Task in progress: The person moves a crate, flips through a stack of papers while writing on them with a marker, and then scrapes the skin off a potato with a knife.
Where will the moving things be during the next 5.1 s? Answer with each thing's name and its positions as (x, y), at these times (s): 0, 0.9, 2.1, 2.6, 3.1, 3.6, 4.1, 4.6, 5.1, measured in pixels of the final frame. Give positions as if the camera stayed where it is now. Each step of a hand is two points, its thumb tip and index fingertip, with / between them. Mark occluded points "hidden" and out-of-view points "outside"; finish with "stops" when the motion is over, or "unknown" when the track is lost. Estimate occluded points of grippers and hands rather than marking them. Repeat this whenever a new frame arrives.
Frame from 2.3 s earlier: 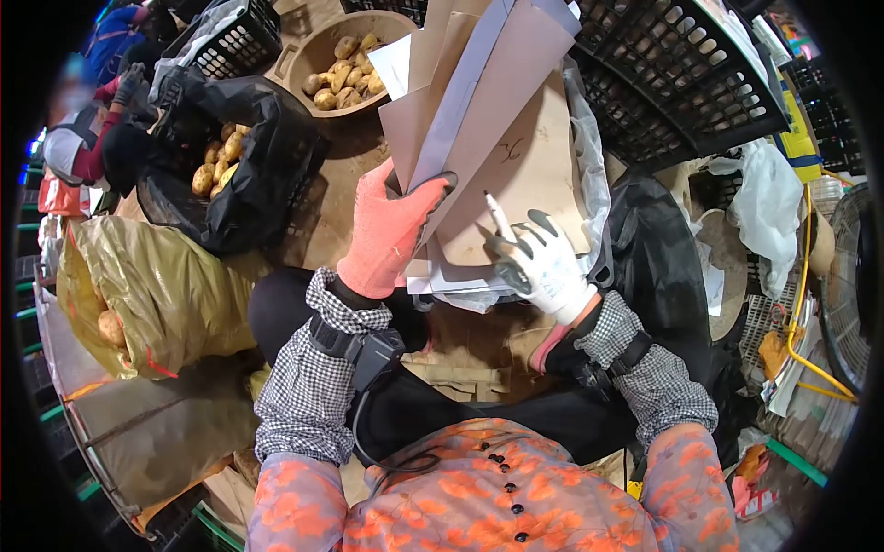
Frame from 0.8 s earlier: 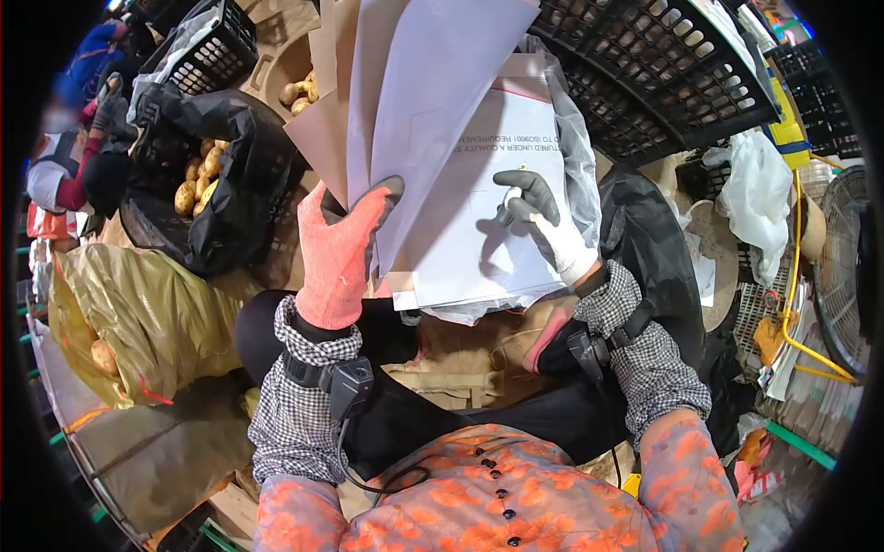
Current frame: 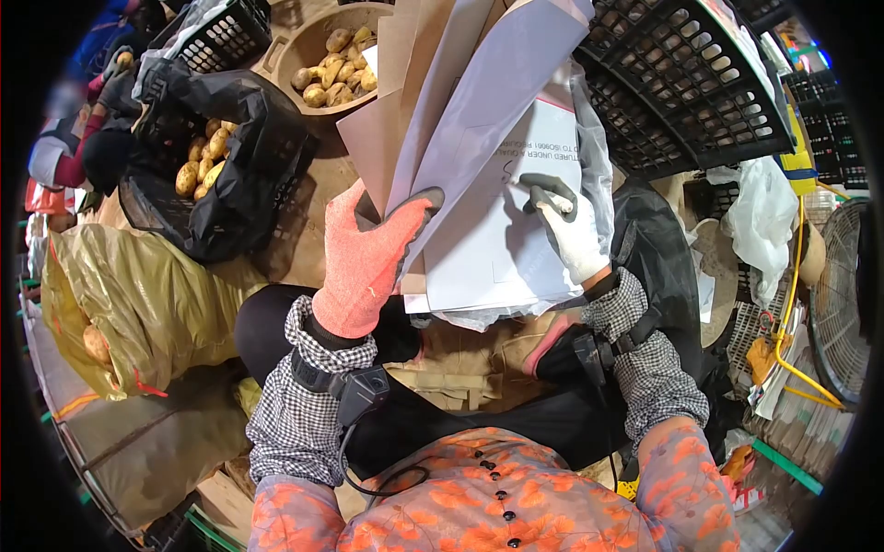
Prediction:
stack of paper sheets: (470, 159) (470, 163) (492, 161) (522, 166) (530, 188) (486, 142) (474, 143) (479, 145) (483, 152)
white marker pen: (550, 199) (532, 216) (493, 237) (629, 193) (682, 190) (553, 199) (539, 190) (549, 190) (539, 212)
left hand: (402, 230)/(418, 205) (421, 213)/(430, 194) (453, 204)/(453, 175) (510, 240)/(501, 197) (519, 255)/(523, 214) (406, 222)/(409, 192) (408, 222)/(414, 198) (419, 221)/(421, 203) (418, 216)/(433, 201)
right hand: (536, 205)/(528, 182) (525, 251)/(520, 217) (509, 286)/(495, 264) (618, 236)/(616, 225) (610, 233)/(660, 199) (529, 222)/(540, 191) (528, 188)/(523, 177) (543, 188)/(539, 178) (532, 245)/(528, 214)

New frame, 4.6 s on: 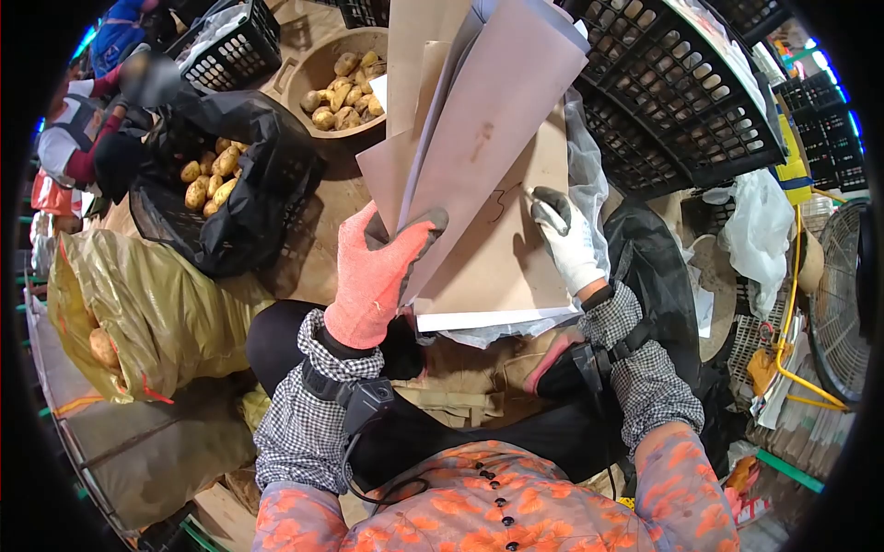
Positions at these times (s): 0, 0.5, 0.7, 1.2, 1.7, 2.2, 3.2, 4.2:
stack of paper sheets: (481, 172) (484, 179) (494, 192) (497, 190) (502, 187) (525, 212) (481, 182) (494, 189)
white marker pen: (547, 213) (537, 234) (499, 263) (519, 251) (589, 218) (642, 183) (539, 208) (604, 203)
left hand: (425, 242)/(428, 226) (424, 238)/(438, 224) (443, 233)/(454, 214) (456, 232)/(451, 203) (462, 227)/(461, 205) (531, 281)/(540, 238) (424, 248)/(431, 223) (434, 239)/(446, 224)
right hand: (542, 211)/(538, 201) (531, 265)/(526, 236) (501, 319)/(493, 277) (518, 302)/(506, 259) (579, 264)/(573, 231) (599, 226)/(624, 198) (529, 215)/(527, 200) (588, 214)/(596, 188)

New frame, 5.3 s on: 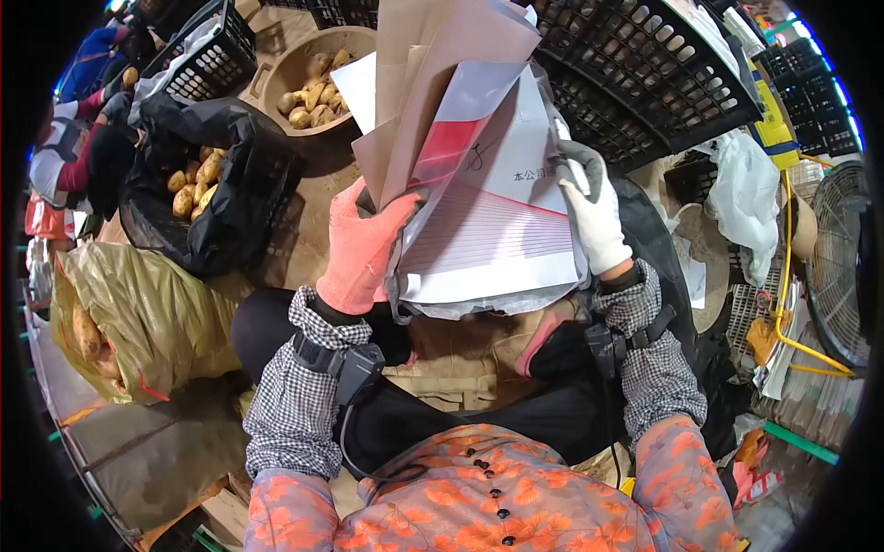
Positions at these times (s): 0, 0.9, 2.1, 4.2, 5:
stack of paper sheets: (472, 159) (459, 159) (436, 165) (381, 107) (482, 153)
white marker pen: (570, 155) hidden (506, 198) (516, 151) (612, 155)
left hand: (417, 201)/(418, 185) (432, 210)/(428, 185) (386, 216)/(382, 196) (399, 219)/(397, 195) (287, 137)/(281, 122)
right hand: (565, 172)/(568, 147) (518, 195)/(522, 158) (498, 204)/(490, 176) (477, 199)/(503, 149) (616, 179)/(608, 149)

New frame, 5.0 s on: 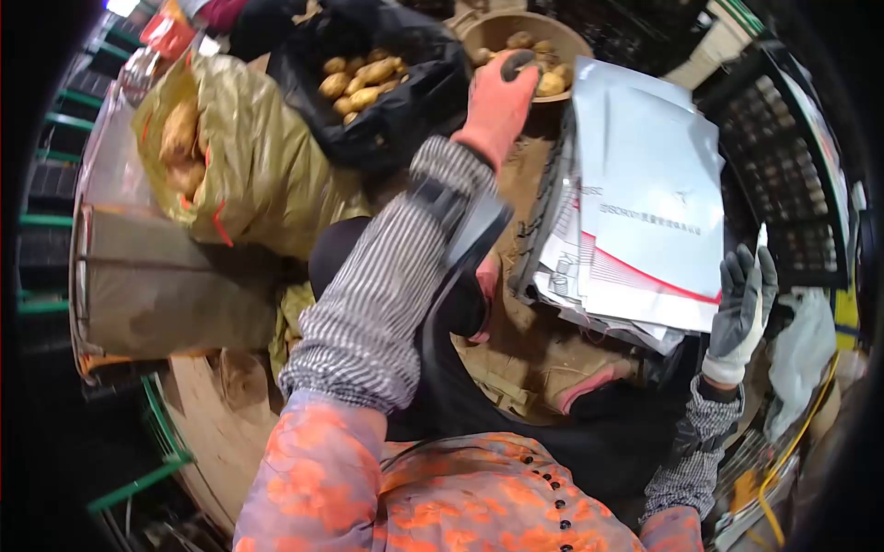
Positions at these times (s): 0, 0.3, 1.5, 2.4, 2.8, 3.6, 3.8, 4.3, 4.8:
white marker pen: (760, 255) (735, 231) (754, 387) (749, 384) (787, 378) hidden hidden hidden hidden
black marker cap: hidden hidden (741, 249) (754, 331) hidden hidden hidden hidden hidden
left hand: (538, 84)/(533, 69) (517, 207)/(505, 196) (746, 221)/(739, 201) (762, 331)/(767, 302) (650, 130)/(643, 103) (603, 162)/(584, 116) (649, 197)/(655, 146) (607, 116)/(574, 93) (608, 131)/(579, 95)
right hand: (756, 274)/(757, 250) (736, 256)/(736, 232) (743, 415)/(757, 357) (754, 404)/(752, 366) (785, 382)/(788, 375) (697, 184)/(700, 186) (712, 186)/(709, 179) (683, 181)/(696, 160) (688, 146)/(713, 147)

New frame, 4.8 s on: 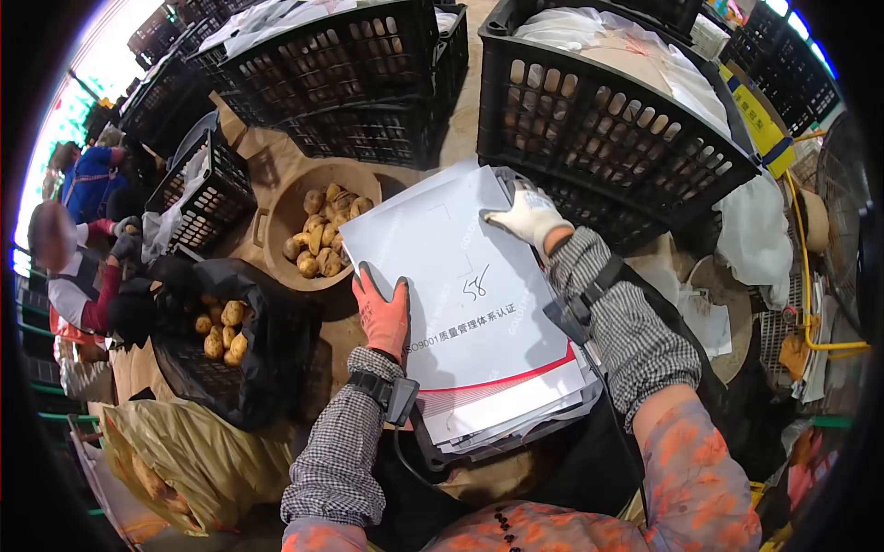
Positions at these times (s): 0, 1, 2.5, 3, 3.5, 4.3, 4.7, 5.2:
stack of paper sheets: (463, 304) (458, 295) (712, 255) (729, 338) (734, 344) stops
left hand: (403, 283)/(360, 268) (394, 277)/(361, 263) (360, 279)/(356, 268) (381, 288)/(369, 277) (392, 288)/(375, 274) (529, 520)/(518, 518) (500, 522)/(502, 520) (515, 469)/(530, 446)
right hand: (487, 217)/(517, 181) (484, 231)/(506, 204) (774, 330)/(768, 320) (730, 363)/(724, 370) (753, 374)/(751, 369) (597, 348)/(593, 323) (679, 337)/(679, 316) (728, 478)/(734, 467)

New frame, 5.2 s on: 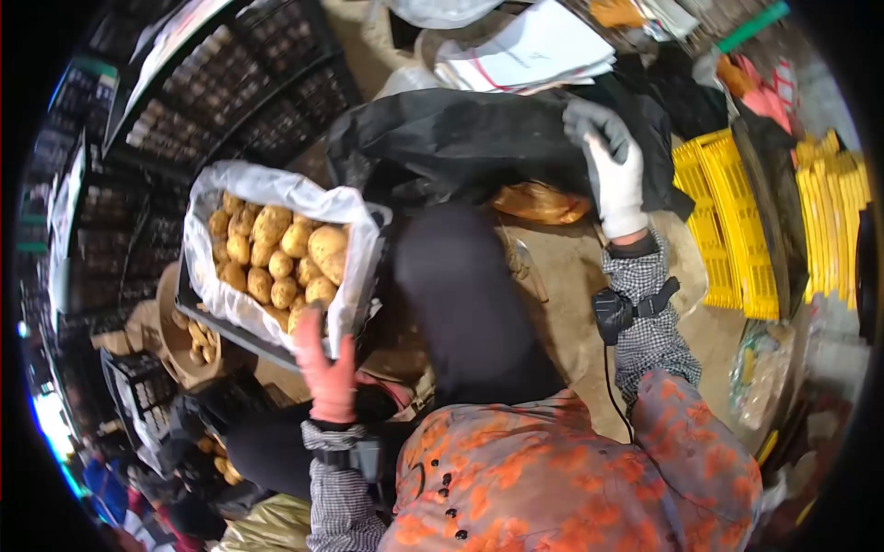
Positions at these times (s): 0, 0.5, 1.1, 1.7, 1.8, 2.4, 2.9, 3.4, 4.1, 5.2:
wooden-handled knife: (529, 269) (528, 262) (584, 222) (221, 237) (227, 218) (264, 315) (194, 270) (224, 231) (207, 187) (266, 306)
oval yellow potato: (238, 248) (238, 248) (238, 248) (238, 248) (236, 278) (238, 355) outside hidden hidden hidden
round yellow potato: (296, 239) (296, 239) (296, 239) (296, 239) (296, 239) hidden hidden hidden (304, 255) (251, 338)
left hand: (350, 334)/(324, 307) (361, 346)/(348, 329) (351, 354)/(352, 343) (266, 314)/(249, 300) (283, 291)/(263, 274) (241, 372)/(226, 334) (218, 534)/(204, 516) outside (300, 265)/(285, 249) (250, 359)/(221, 330)
right hand: (587, 128)/(579, 112) (526, 282)/(541, 263) (594, 183)/(588, 172) (211, 232)/(221, 239) (217, 219)/(231, 235) (233, 338)/(254, 347) (187, 242)/(188, 247) (216, 182)/(214, 189) (189, 158)/(194, 177) (242, 331)/(257, 328)

